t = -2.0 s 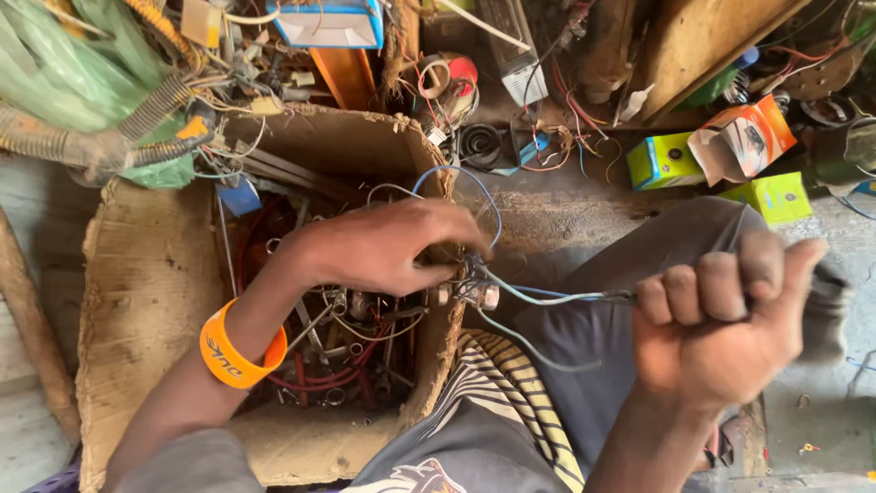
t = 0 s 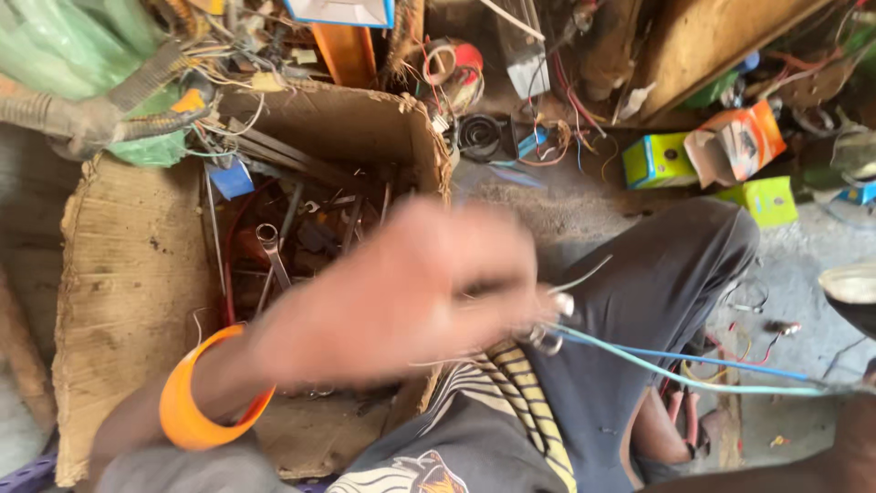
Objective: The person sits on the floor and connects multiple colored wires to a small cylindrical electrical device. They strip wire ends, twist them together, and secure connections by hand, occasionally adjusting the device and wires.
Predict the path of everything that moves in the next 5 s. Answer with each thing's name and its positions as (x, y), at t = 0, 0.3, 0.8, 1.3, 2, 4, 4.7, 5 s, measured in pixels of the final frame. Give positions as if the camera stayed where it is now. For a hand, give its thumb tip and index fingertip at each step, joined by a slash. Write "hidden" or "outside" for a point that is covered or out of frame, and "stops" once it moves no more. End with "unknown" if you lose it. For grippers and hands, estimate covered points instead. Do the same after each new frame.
black cylindrical device with blue and green wires: (853, 294) (830, 300) (644, 273) (651, 286) (640, 245) outside outside outside
bunch of steel ring spanners: (545, 326) (527, 327) (517, 247) (543, 243) (481, 315) hidden hidden hidden
left hand: (536, 322)/(501, 301) (511, 341)/(506, 304) (515, 292)/(501, 252) (517, 279)/(532, 231) (457, 348)/(457, 301) (486, 233)/(530, 168) (740, 398)/(707, 384) (660, 295)/(635, 297)
right hand: outside outside/(868, 365) (542, 301)/(563, 269) (545, 270)/(562, 261) (567, 229)/(571, 218) outside outside outside

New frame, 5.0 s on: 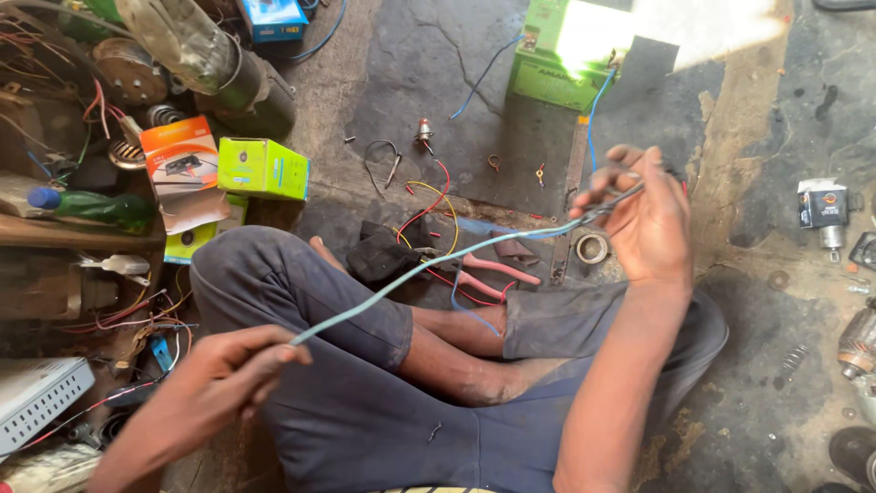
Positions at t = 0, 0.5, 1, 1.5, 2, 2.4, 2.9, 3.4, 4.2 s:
black cylindrical device with blue and green wires: (662, 179) (566, 189) (493, 222) (516, 198) (488, 206) (483, 209) (487, 231) (479, 230) (461, 235)
left hand: (293, 354)/(301, 366) (256, 394)/(244, 365) (472, 245)/(466, 225) (466, 240)/(467, 232) (478, 246)/(476, 234) (484, 249)/(480, 242) (468, 229)/(471, 218) (463, 234)/(465, 228) (453, 232)/(448, 221)
right hand: (659, 157)/(616, 159) (520, 233)/(516, 190) (482, 239)/(481, 223) (491, 232)/(486, 225) (487, 229)/(488, 235) (489, 234)/(486, 244) (499, 233)/(493, 240) (490, 233)/(488, 231) (471, 238)/(468, 235)

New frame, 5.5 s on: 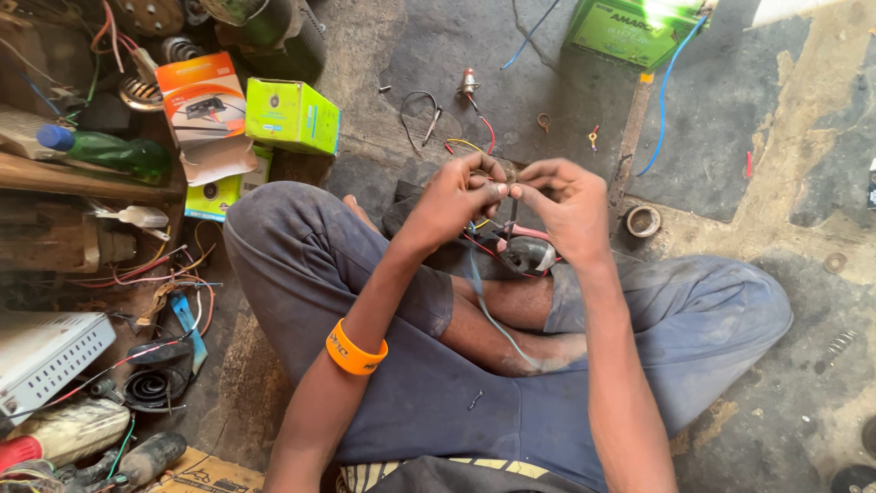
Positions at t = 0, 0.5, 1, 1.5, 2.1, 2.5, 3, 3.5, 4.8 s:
black cylindrical device with blue and green wires: (527, 255) (516, 227) (531, 248) (519, 248) (529, 256) (532, 250) (534, 242) (526, 243) (532, 250)
left hand: (507, 187)/(506, 184) (493, 165)/(491, 162) (510, 183)/(510, 173) (488, 200)/(492, 190) (484, 187)/(492, 167) (510, 200)/(514, 162) (513, 200)/(522, 200) (492, 166)/(505, 173) (519, 211)/(513, 190)
right hand: (518, 190)/(523, 176) (510, 197)/(541, 214) (522, 200)/(534, 168) (513, 208)/(509, 180) (515, 213)/(511, 207) (527, 186)/(513, 188) (563, 168)/(557, 173) (527, 219)/(515, 218) (528, 199)/(516, 204)

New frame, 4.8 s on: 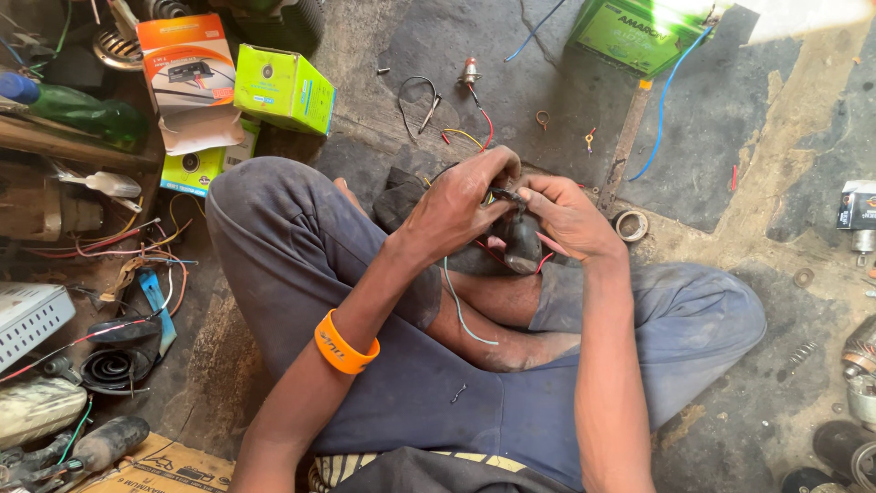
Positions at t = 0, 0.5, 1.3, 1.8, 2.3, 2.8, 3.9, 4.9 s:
black cylindrical device with blue and green wires: (521, 244) (527, 233) (533, 231) (536, 220) (518, 233) (527, 234) (526, 235) (523, 241)
left hand: (511, 203)/(508, 182) (509, 200)/(503, 204) (515, 221)/(511, 221) (522, 198)/(524, 188) (517, 196)/(523, 183) (540, 189)/(542, 178) (528, 182)/(535, 172) (539, 205)/(541, 192)
right hand: (520, 192)/(507, 197) (532, 173)/(531, 183) (574, 158)/(567, 166) (553, 154)/(542, 165) (537, 167)/(536, 184) (601, 151)/(588, 162) (544, 191)/(559, 171) (560, 186)/(548, 180)

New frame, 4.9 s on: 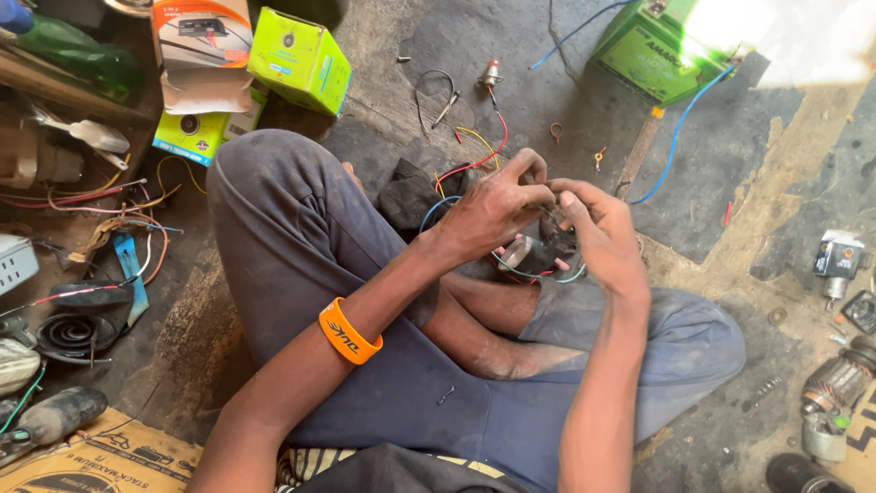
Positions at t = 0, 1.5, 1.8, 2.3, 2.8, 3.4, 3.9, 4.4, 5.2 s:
left hand: (543, 215)/(548, 203) (541, 185)/(539, 180) (540, 192)/(546, 181) (535, 182)/(534, 178) (544, 198)/(539, 187) (531, 203)/(530, 184) (548, 201)/(546, 193) (548, 192)/(546, 187) (559, 202)/(554, 187)
right hand: (564, 199)/(552, 192) (591, 201)/(591, 192) (570, 197)/(583, 173) (565, 196)/(573, 184) (555, 188)/(572, 173) (554, 214)/(546, 188) (565, 205)/(554, 187) (570, 201)/(570, 188) (605, 181)/(620, 172)

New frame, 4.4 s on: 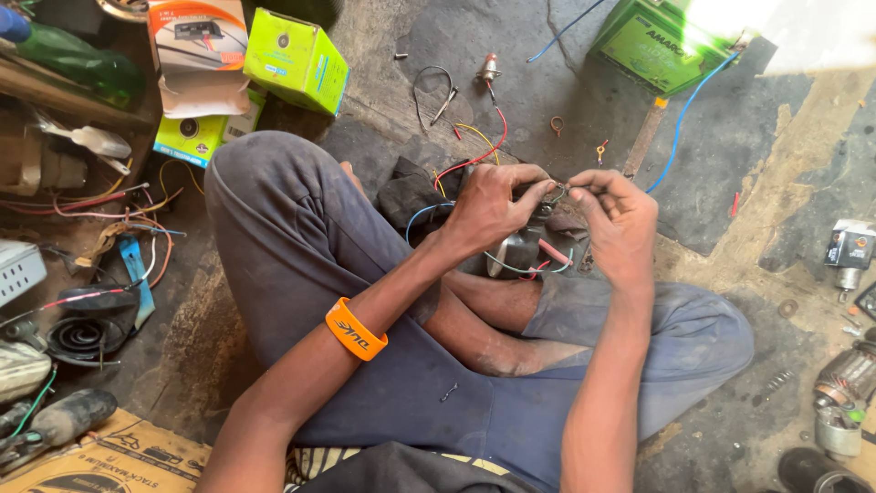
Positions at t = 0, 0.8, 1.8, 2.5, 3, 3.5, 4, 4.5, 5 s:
strip of old black tape: hidden hidden hidden hidden hidden (591, 194) (633, 197) (802, 242) (648, 175)
left hand: (550, 185)/(548, 180) (562, 195)/(557, 180) (555, 192)/(548, 178) (549, 194)/(542, 189) (547, 188)/(538, 184) (550, 211)/(541, 210) (561, 227)/(552, 221) (536, 209)/(530, 205) (524, 193)/(521, 180)
right hand: (573, 193)/(573, 181) (609, 172)/(623, 163) (561, 192)/(567, 174) (552, 190)/(543, 188) (558, 182)/(552, 186) (636, 176)/(627, 172) (686, 185)/(679, 178) (838, 236)/(839, 222) (685, 174)/(666, 161)

